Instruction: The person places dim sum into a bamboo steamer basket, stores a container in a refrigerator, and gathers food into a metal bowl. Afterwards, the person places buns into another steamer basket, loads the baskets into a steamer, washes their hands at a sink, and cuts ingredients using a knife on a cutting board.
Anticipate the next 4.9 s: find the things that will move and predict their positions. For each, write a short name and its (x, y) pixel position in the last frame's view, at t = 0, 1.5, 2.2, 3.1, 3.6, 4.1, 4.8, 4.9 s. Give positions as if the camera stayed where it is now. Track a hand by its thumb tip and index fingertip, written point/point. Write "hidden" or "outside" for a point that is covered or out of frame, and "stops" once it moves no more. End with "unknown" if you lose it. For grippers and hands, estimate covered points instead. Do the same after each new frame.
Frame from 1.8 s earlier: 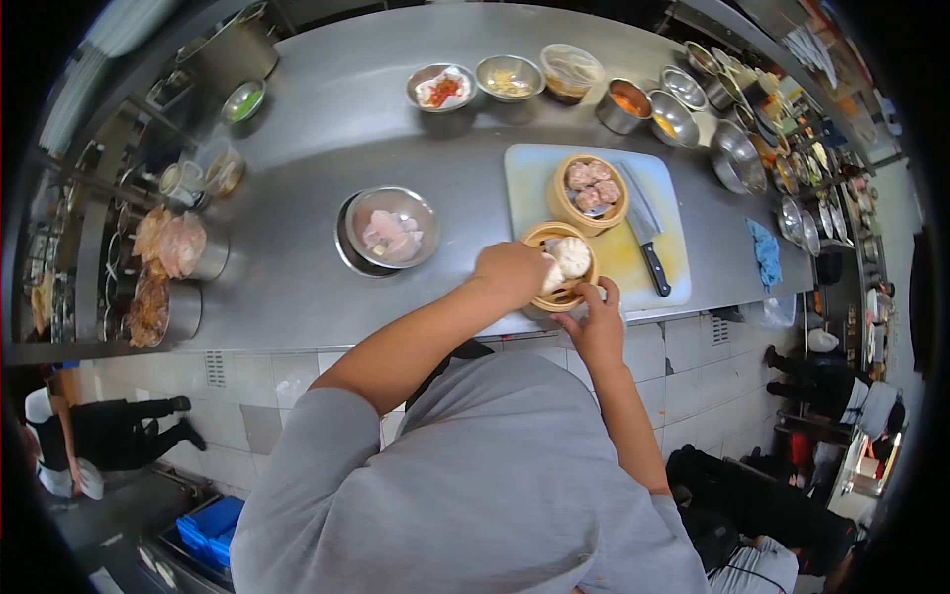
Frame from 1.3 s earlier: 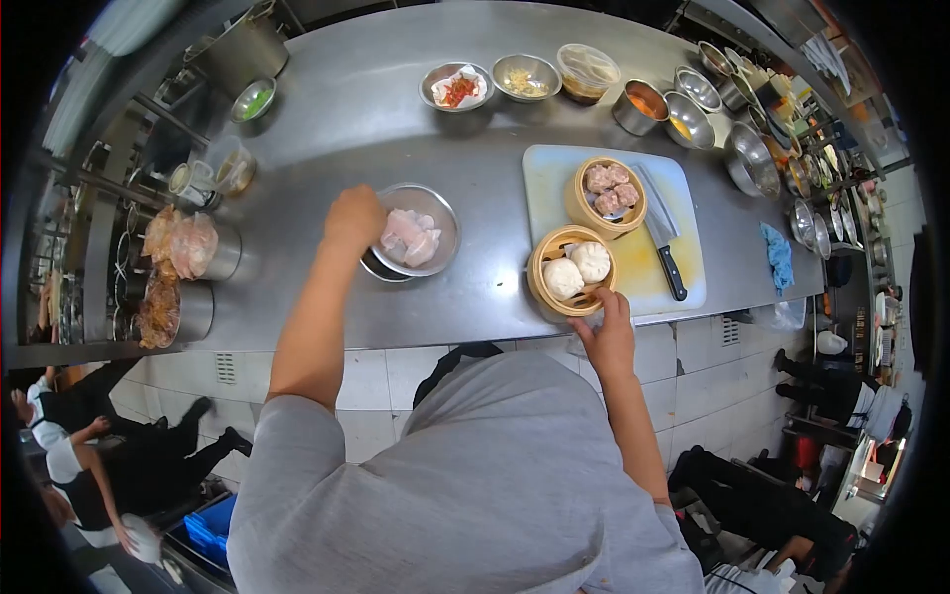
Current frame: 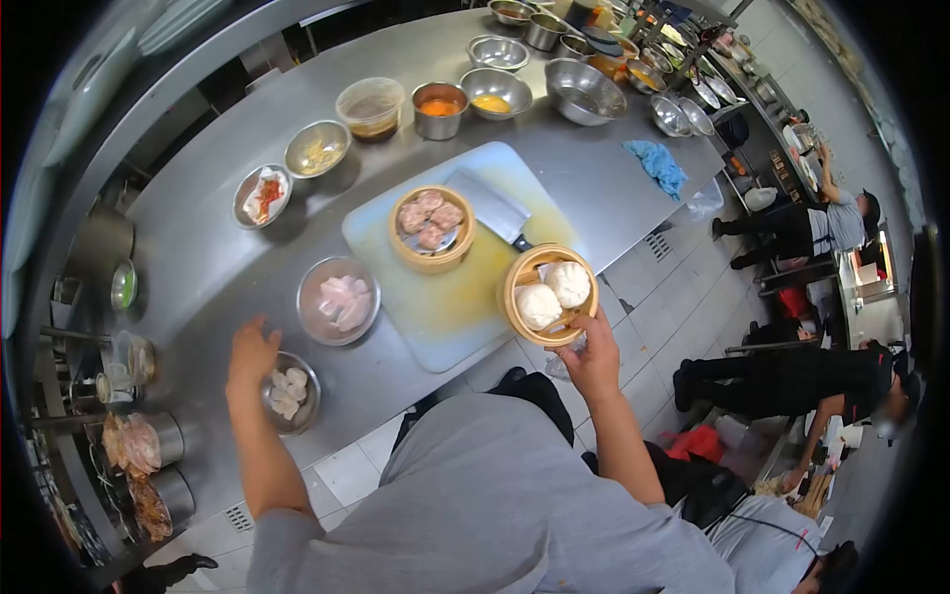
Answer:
bamboo steamer basket with white buns: (549, 294) (645, 177) (645, 177) (640, 158) (645, 153) (649, 153) (752, 132) (758, 130)
bamboo steamer basket with pink dumplings: (432, 227) (432, 227) (432, 227) (515, 178) (684, 202) (674, 201) (763, 165) (769, 161)
white bun: (537, 306) (643, 180) (643, 180) (638, 159) (645, 155) (647, 153) (751, 127) (757, 126)
metal bowl with pale food pieces: (288, 392) (592, 191) (597, 186) (597, 186) (597, 186) (597, 186) hidden hidden
left hand: (271, 329)/(257, 321) (582, 187)/(564, 178) (574, 259)/(547, 266) (508, 157)/(491, 152) (679, 186)/(669, 164) (678, 178)/(671, 166) (768, 149)/(764, 140) (773, 145)/(769, 137)
right hand: (554, 342)/(575, 318) (759, 179)/(753, 183) (696, 177)/(698, 161) (663, 179)/(667, 156) (705, 169)/(704, 159) (749, 338)/(759, 343) (783, 253)/(783, 249) (771, 279)/(771, 283)

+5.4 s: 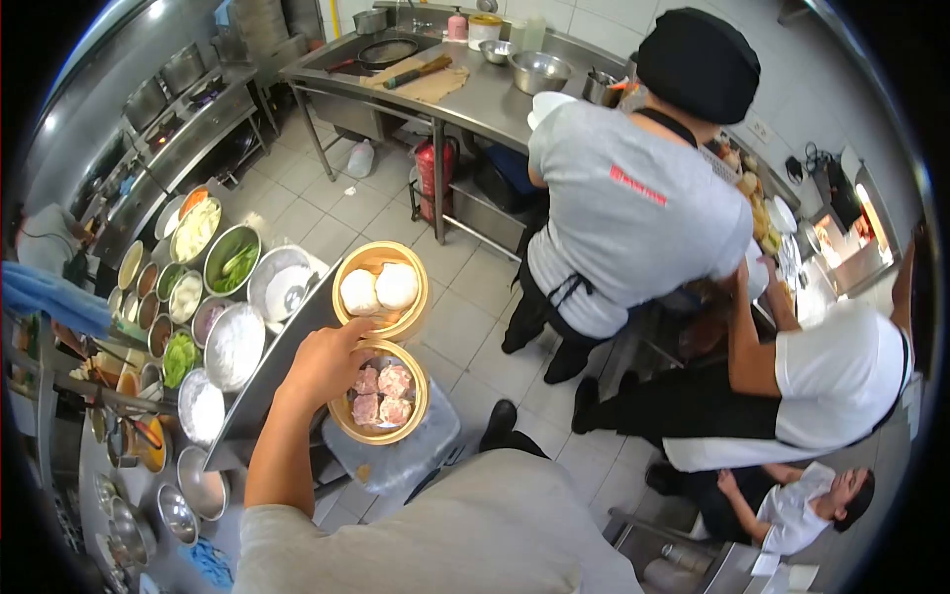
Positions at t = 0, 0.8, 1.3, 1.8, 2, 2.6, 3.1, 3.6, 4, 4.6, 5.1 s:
bamboo steamer basket with white buns: (380, 290) (265, 212) (230, 202) (208, 177) (201, 156) (192, 114) (194, 89) (188, 83) (199, 74) (223, 49) (239, 36)
bamboo steamer basket with pink dumplings: (377, 392) (297, 237) (259, 181) (240, 134) (220, 125) (199, 96) (199, 76) (189, 73) (205, 57) (230, 33) (239, 28)
white bun: (359, 293) (247, 219) (217, 203) (199, 173) (193, 155) (186, 113) (189, 89) (184, 83) (194, 72) (218, 47) (235, 35)
steel steamer drawer: hidden hidden hidden hidden (260, 22) (260, 22) (260, 22) (260, 22) (260, 22) (267, 22) (281, 25)
left hand: (368, 352)/(368, 327) (274, 230)/(268, 214) (238, 199)/(233, 191) (223, 156)/(215, 157) (209, 140)/(204, 141) (193, 105)/(192, 104) (194, 83)/(193, 81) (187, 79)/(187, 76) (199, 66)/(199, 65) (223, 42)/(224, 41) (236, 32)/(238, 30)
right hand: (575, 540)/(591, 523) (423, 235)/(426, 233) (396, 215)/(396, 210) (342, 159)/(343, 162) (298, 133)/(296, 136) (391, 54)/(397, 55) (326, 25)/(332, 18) (280, 42)/(287, 39) (255, 25)/(256, 23) (264, 11)/(263, 11) (277, 7)/(276, 7)

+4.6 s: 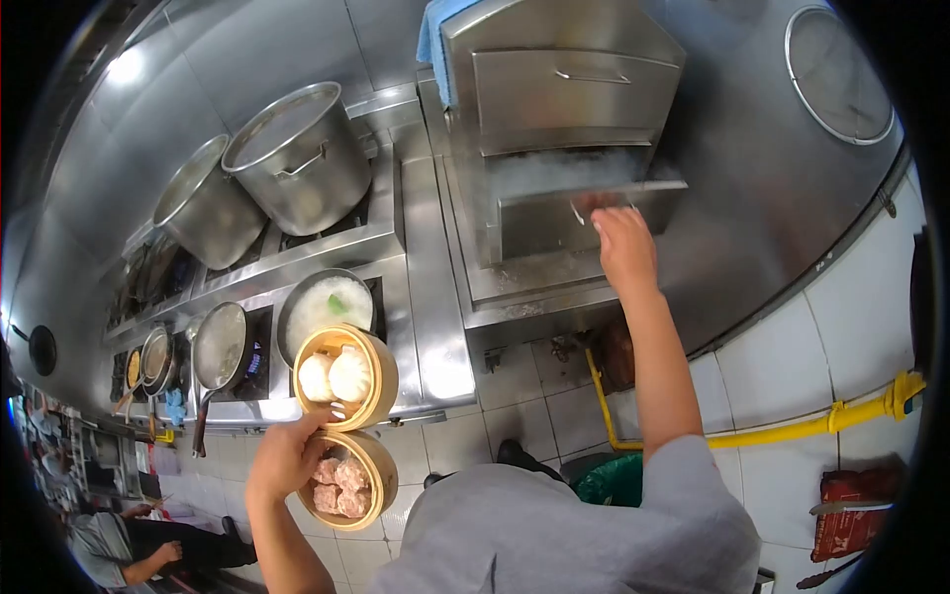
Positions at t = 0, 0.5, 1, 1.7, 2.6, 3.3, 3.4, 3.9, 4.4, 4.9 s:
bamboo steamer basket with white buns: (343, 377) (445, 309) (400, 318) (355, 349) (475, 259) (550, 186) (551, 179) hidden hidden hidden
bamboo steamer basket with pink dumplings: (346, 480) (417, 415) (399, 414) (374, 436) (439, 360) (529, 240) (536, 225) (507, 183) hidden hidden
white bun: (316, 377) (422, 305) (378, 317) (337, 355) (452, 251) hidden hidden hidden hidden hidden
steel steamer drawer: (586, 212) (622, 302) (629, 309) (629, 309) (629, 309) (629, 309) (625, 314) (601, 249) hidden hidden
left hand: (322, 439)/(330, 414) (404, 368)/(424, 343) (386, 381)/(388, 352) (351, 403)/(352, 380) (432, 315)/(453, 284) (491, 231)/(470, 217) (494, 223)/(471, 214) (396, 374)/(393, 370) (280, 547)/(280, 547) outside
right hand: (602, 222)/(599, 217) (668, 359)/(666, 353) (683, 345)/(693, 333) (649, 244)/(657, 236) (736, 384)/(743, 342) (658, 368)/(660, 356) (659, 365)/(659, 355) (632, 278)/(631, 269) (548, 181)/(568, 165) (283, 584)/(272, 580)

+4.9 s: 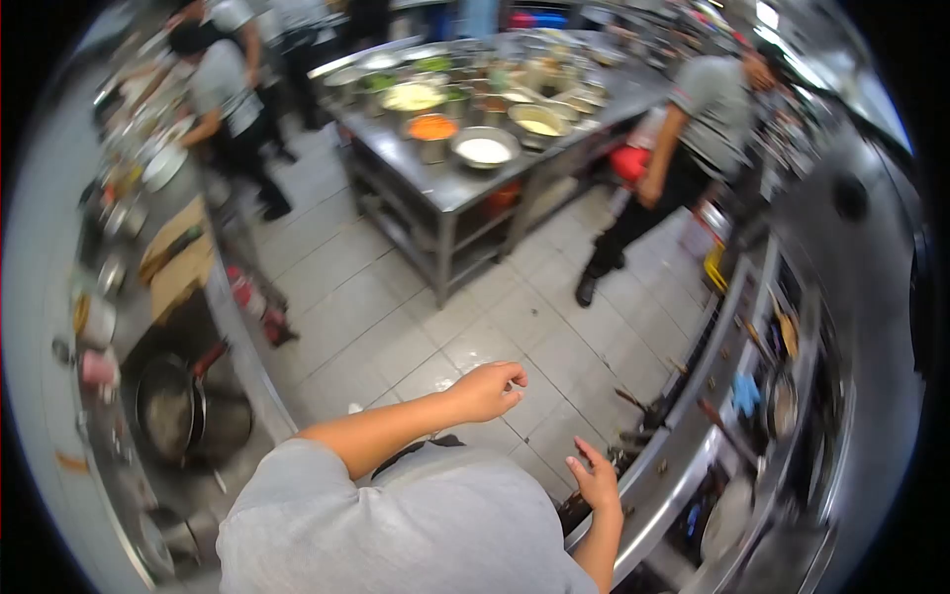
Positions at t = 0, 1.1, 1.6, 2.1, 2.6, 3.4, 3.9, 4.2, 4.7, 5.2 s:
left hand: (519, 391)/(519, 381) (161, 390)/(152, 392) (155, 367)/(160, 362) (149, 341)/(158, 337) (151, 328)/(150, 336) (135, 336)/(133, 333) (179, 172)/(176, 170) (242, 89)/(245, 84) (297, 77)/(297, 78) (291, 91)/(290, 92)
right hand: (569, 462)/(582, 440) (410, 270)/(411, 263) (204, 338)/(203, 337) (171, 370)/(159, 354) (126, 335)/(138, 336) (319, 152)/(323, 141) (307, 60)/(314, 57) (321, 58)/(333, 59) (327, 45)/(337, 46) (335, 61)/(347, 64)

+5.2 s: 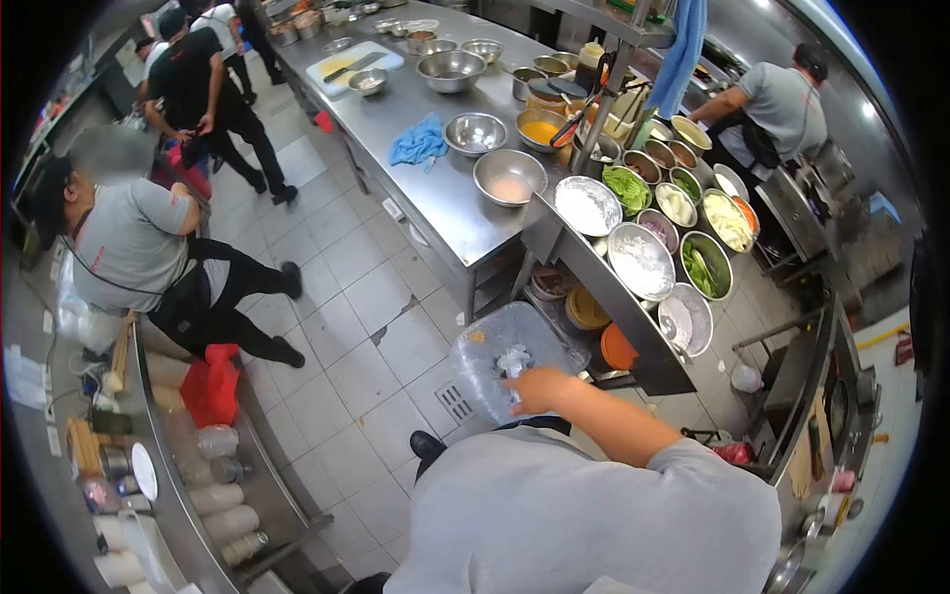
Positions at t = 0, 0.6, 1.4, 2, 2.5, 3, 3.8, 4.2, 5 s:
green bok choy: hidden hidden (702, 280) (723, 277) hidden hidden hidden (348, 123) (377, 81)
white onion piece: hidden hidden hidden hidden hidden hidden hidden (304, 121) (249, 143)
left hand: (408, 540)/(412, 541) (282, 445)/(283, 444) (272, 310)/(270, 312) (275, 296)/(267, 289) (268, 276)/(272, 301) (265, 341)/(262, 334) (256, 307)/(255, 313) (293, 115)/(305, 121) (250, 133)/(249, 141)
right hand: (515, 408)/(510, 380) (481, 355)/(483, 343) (693, 277)/(697, 281) (715, 261)/(728, 258) (702, 254)/(708, 256) (693, 216)/(694, 207) (643, 120)/(660, 111) (320, 105)/(323, 90) (364, 56)/(374, 51)

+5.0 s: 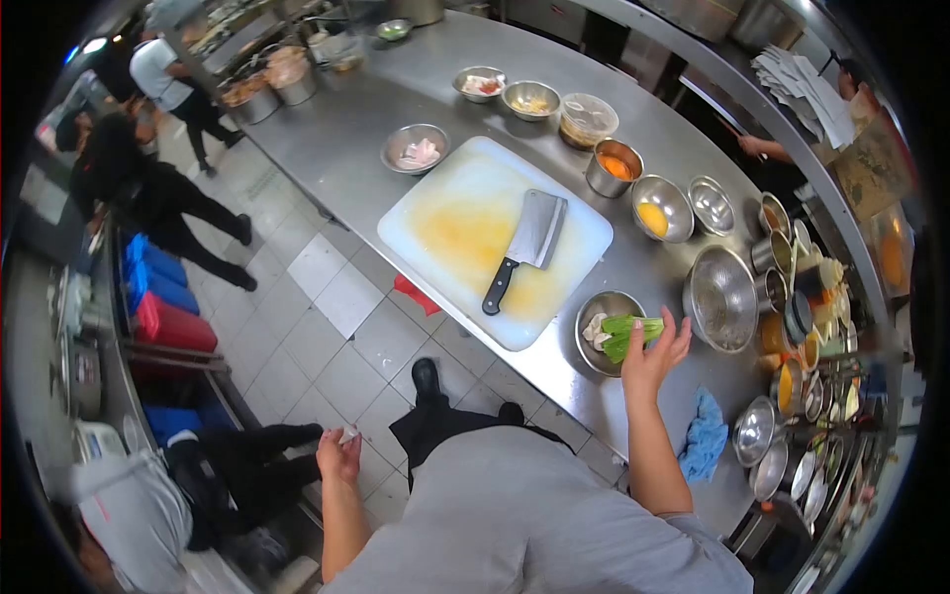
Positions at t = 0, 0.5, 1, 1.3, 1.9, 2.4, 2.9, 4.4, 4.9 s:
metal bowl with pale food pieces: (609, 333) (609, 333) (609, 333) (609, 333) (609, 333) (609, 333) (614, 337) (544, 342) (359, 283)
cleaver with black handle: (530, 242) (539, 235) (504, 252) (493, 252) (552, 231) (549, 258) stops
green bok choy: (628, 334) (634, 333) (634, 333) (634, 333) (634, 333) (634, 333) (639, 333) (555, 340) (369, 282)
white onion piece: (347, 435) (460, 213) (479, 237) (475, 235) (489, 242) (494, 245) (617, 325) (527, 326) (331, 269)
white paper slip: hidden hidden hidden hidden hidden hidden hidden (587, 402) (376, 316)
left hand: (340, 420)/(335, 417) (470, 224)/(460, 206) (477, 236)/(483, 224) (477, 235)/(484, 226) (493, 247)/(501, 227) (494, 251)/(509, 245) (606, 306)/(604, 298) (501, 333)/(500, 323) (277, 286)/(286, 286)
right hand: (641, 319)/(663, 310) (506, 280)/(530, 264) (485, 301)/(503, 268) (468, 302)/(483, 264) (524, 285)/(535, 247) (541, 396)/(564, 385) (608, 490)/(629, 488) (569, 405)/(595, 371) (366, 322)/(364, 303)

